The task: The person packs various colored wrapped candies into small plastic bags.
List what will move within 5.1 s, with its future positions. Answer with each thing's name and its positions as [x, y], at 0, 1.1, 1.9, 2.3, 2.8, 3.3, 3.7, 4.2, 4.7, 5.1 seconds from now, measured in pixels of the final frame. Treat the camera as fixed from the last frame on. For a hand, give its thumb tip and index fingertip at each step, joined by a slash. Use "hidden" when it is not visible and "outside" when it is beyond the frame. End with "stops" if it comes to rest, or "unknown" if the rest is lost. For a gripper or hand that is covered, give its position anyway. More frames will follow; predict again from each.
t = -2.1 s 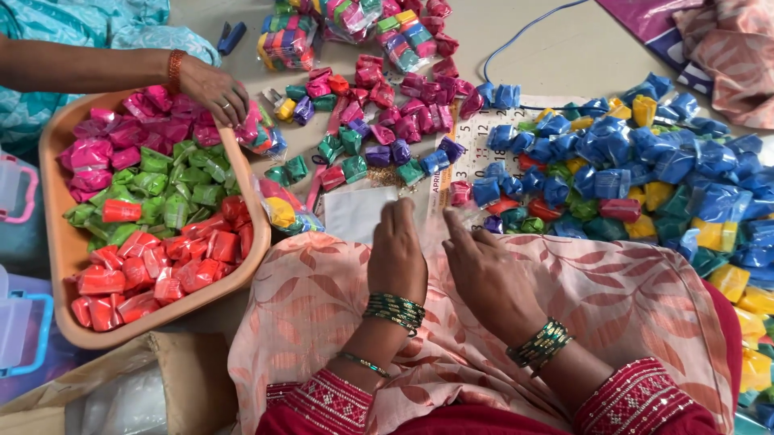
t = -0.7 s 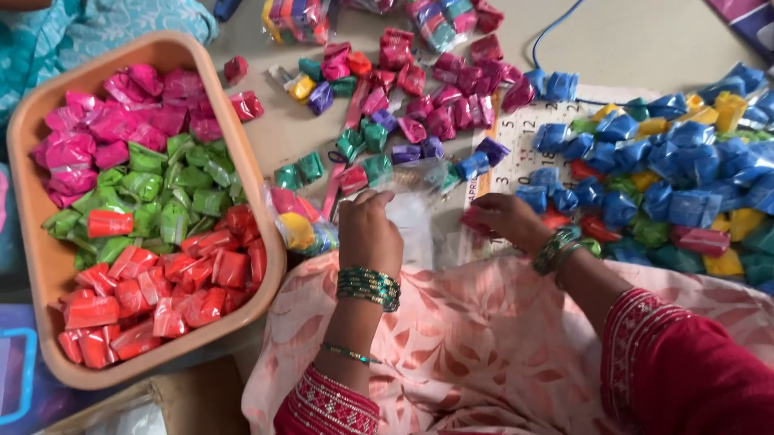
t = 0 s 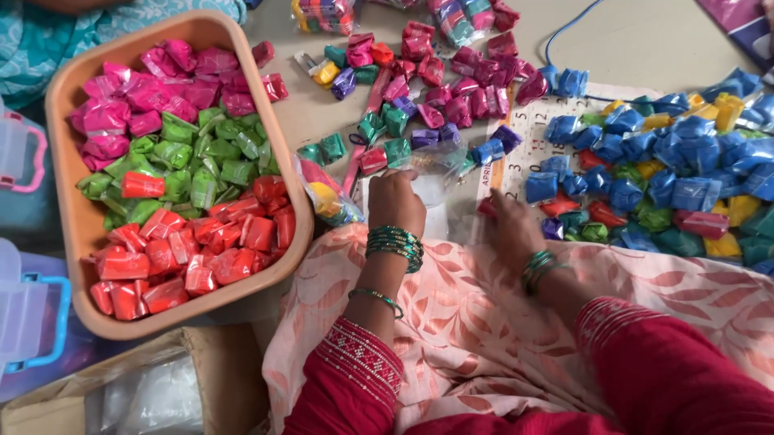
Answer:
clear plastic bag: [438, 172] [443, 176] [498, 205] [530, 210] [513, 228] [462, 208] [548, 240] [557, 249] [565, 237] [577, 252]
dark pink wrapped candy: [489, 208] [489, 206] [502, 220] [497, 221] [492, 222] [466, 221] [491, 235] [491, 234] [522, 191] [518, 209]
left hand: [408, 191]/[413, 175] [409, 193]/[420, 175] [475, 207]/[470, 187] [521, 238]/[518, 216] [549, 259]/[546, 233] [458, 174]/[450, 173] [485, 184]/[515, 197] [480, 180]/[513, 196] [490, 187]/[519, 202] [500, 219]/[510, 216]
right hand: [490, 217]/[494, 186] [494, 215]/[503, 190] [510, 209]/[496, 226] [527, 211]/[515, 215] [506, 235]/[515, 218] [495, 266]/[482, 196] [499, 263]/[514, 240] [500, 238]/[501, 258] [524, 223]/[523, 193] [521, 253]/[529, 208]

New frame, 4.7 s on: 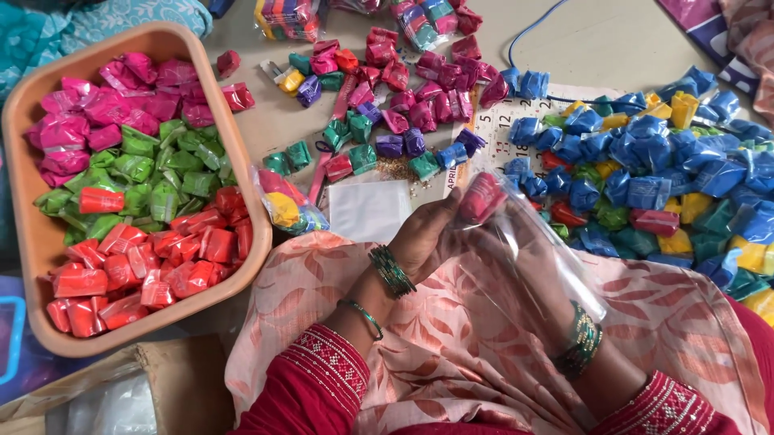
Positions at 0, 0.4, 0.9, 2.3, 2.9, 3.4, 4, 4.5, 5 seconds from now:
clear plastic bag: [522, 244] [534, 258] [527, 239] [411, 133] [436, 150] [492, 221] [490, 230] [507, 251] [480, 249]
dark pink wrapped candy: [481, 198] [478, 216] [488, 213] [357, 157] [382, 169] [436, 189] [445, 192] [491, 201] [469, 215]
blue wrapped candy: [452, 155] [452, 155] [452, 155] [448, 228] [518, 196] [421, 255] [430, 243] [443, 225] [432, 228]
left hand: [450, 194]/[480, 209] [461, 226]/[472, 222] [472, 220]/[490, 226] [350, 156]/[372, 158] [373, 178]/[391, 177] [423, 194]/[433, 195] [414, 188]/[444, 196] [445, 225]/[455, 186] [442, 223]/[455, 225]
right hand: [482, 231]/[483, 200] [481, 260]/[487, 215] [497, 258]/[481, 252] [457, 233]/[453, 212] [519, 187]/[522, 154] [451, 247]/[429, 248] [461, 243]/[448, 227] [474, 237]/[471, 223] [451, 244]/[445, 233]

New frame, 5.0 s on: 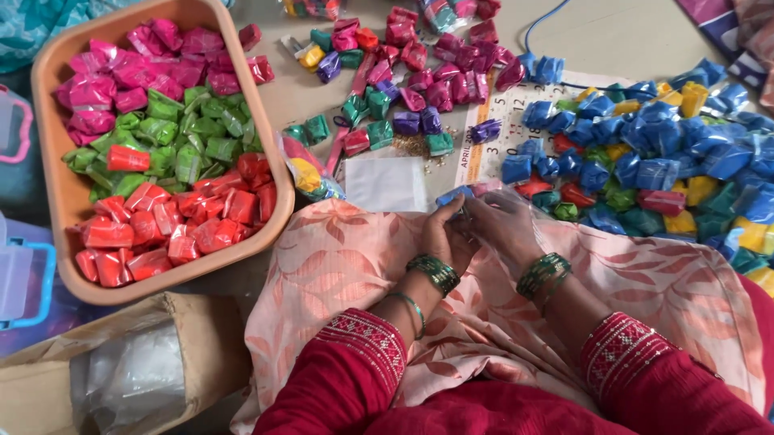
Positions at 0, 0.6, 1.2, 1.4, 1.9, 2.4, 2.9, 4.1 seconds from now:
clear plastic bag: [496, 224] [485, 227] [475, 223] [473, 216] [470, 212] [460, 216] [466, 209] [494, 193]
dark pink wrapped candy: [486, 190] [472, 203] [467, 197] [465, 195] [462, 191] [453, 187] hidden [454, 226]
blue wrapped candy: [453, 198] [450, 208] [436, 214] [431, 213] [434, 210] [422, 196] [434, 201] [450, 180]
left hand: [459, 197]/[471, 201] [430, 205]/[463, 205] [436, 211]/[455, 225] [431, 215]/[452, 230] [416, 211]/[444, 218] [435, 215]/[452, 228] [460, 220]/[477, 229] [434, 180]/[465, 173]
right hand: [468, 218]/[462, 208] [460, 221]/[461, 197] [446, 226]/[451, 217] [447, 219]/[447, 217] [432, 222]/[434, 217] [435, 228]/[426, 205] [447, 218]/[435, 208] [586, 152]/[537, 163]

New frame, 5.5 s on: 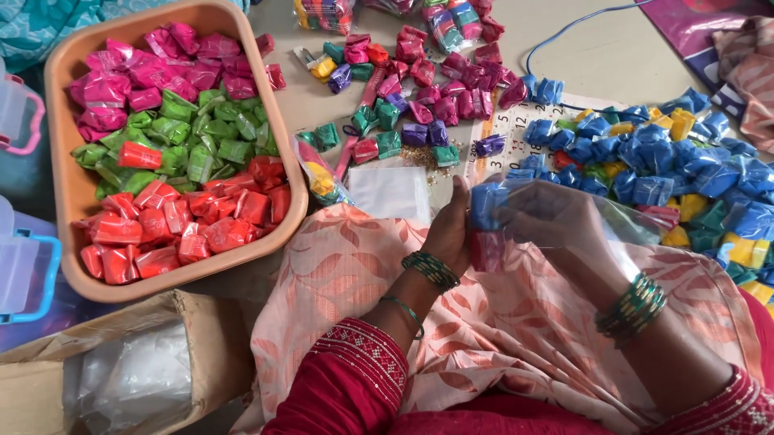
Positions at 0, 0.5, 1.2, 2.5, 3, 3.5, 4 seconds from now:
clear plastic bag: [550, 230] [556, 223] [562, 229] [564, 240] [544, 212] [512, 185] [500, 181]
dark pink wrapped candy: [486, 249] [486, 241] [480, 245] [475, 259] [475, 241] [454, 240] [460, 262]
blue wrapped candy: [487, 205] [487, 197] [492, 203] [479, 205] [474, 198] [447, 195] [452, 215]
left hand: [457, 177]/[506, 179] [467, 180]/[501, 189] [475, 180]/[493, 192] [499, 213]/[515, 208] [456, 181]/[490, 189] [417, 172]/[465, 176] [416, 191]/[467, 193]
right hand: [510, 217]/[504, 205] [504, 209]/[503, 192] [496, 243]/[498, 241] [575, 227]/[510, 201] [615, 220]/[604, 210] outside outside

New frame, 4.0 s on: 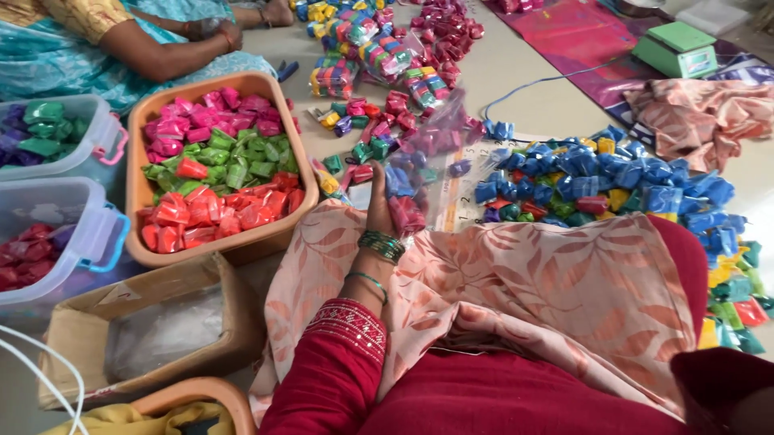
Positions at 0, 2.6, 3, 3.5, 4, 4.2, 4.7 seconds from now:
clear plastic bag: [426, 155] [391, 99] [412, 107] [460, 140] [477, 146] [475, 147] [471, 153]
dark pink wrapped candy: [406, 215] [369, 150] [391, 147] [414, 169] [429, 172] stops
blue wrapped candy: [398, 181] [353, 124] [380, 119] [416, 139] [432, 143] stops
left hand: [372, 163]/[407, 167] [334, 112]/[360, 111] [359, 107]/[387, 111] [405, 119]/[427, 134] [419, 128]/[438, 146] [413, 121]/[441, 136] [420, 127]/[438, 137]
right hand: [634, 135]/[626, 134] [550, 41]/[533, 50] [481, 62]/[474, 55] [447, 155]/[433, 151] [440, 153]/[434, 163] [454, 146]/[443, 154] [443, 161]/[441, 160]

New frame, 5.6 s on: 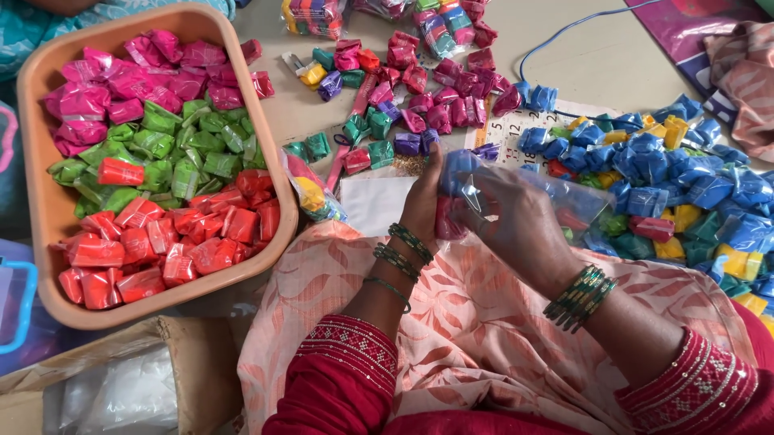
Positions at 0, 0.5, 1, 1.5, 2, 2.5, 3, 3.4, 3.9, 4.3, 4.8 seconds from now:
clear plastic bag: [522, 203] [519, 201] [517, 198] [441, 145] [420, 111] [420, 124] [465, 180] [504, 199] [506, 198] [510, 200] [527, 202]
dark pink wrapped candy: [450, 217] [454, 221] [450, 220] [398, 196] [385, 176] [388, 176] [417, 209] [447, 221] [446, 218] [451, 224] [470, 228]
blue wrapped candy: [458, 173] [446, 172] [446, 175] [381, 154] [365, 138] [370, 135] [411, 163] [446, 174] [441, 171] [448, 176] [462, 182]
magenta wrapped candy: [476, 111] [476, 111] [476, 111] [476, 111] [489, 129] [498, 143] [526, 215] [511, 232] [506, 217] [478, 183] [484, 179]
left hand: [429, 146]/[469, 161] [438, 149]/[477, 160] [429, 151]/[463, 163] [356, 131]/[399, 142] [330, 119]/[378, 122] [341, 116]/[383, 119] [387, 138]/[423, 150] [423, 145]/[461, 163] [417, 145]/[456, 157] [426, 146]/[465, 149] [448, 151]/[490, 159]
right hand: [459, 212]/[464, 186] [461, 206]/[453, 166] [471, 212]/[455, 173] [566, 102]/[538, 101] [472, 128]/[477, 94] [522, 139]/[513, 120] [555, 220]/[539, 192] [519, 216]/[513, 200] [523, 220]/[526, 194] [511, 205]/[495, 187] [510, 199]/[501, 176]

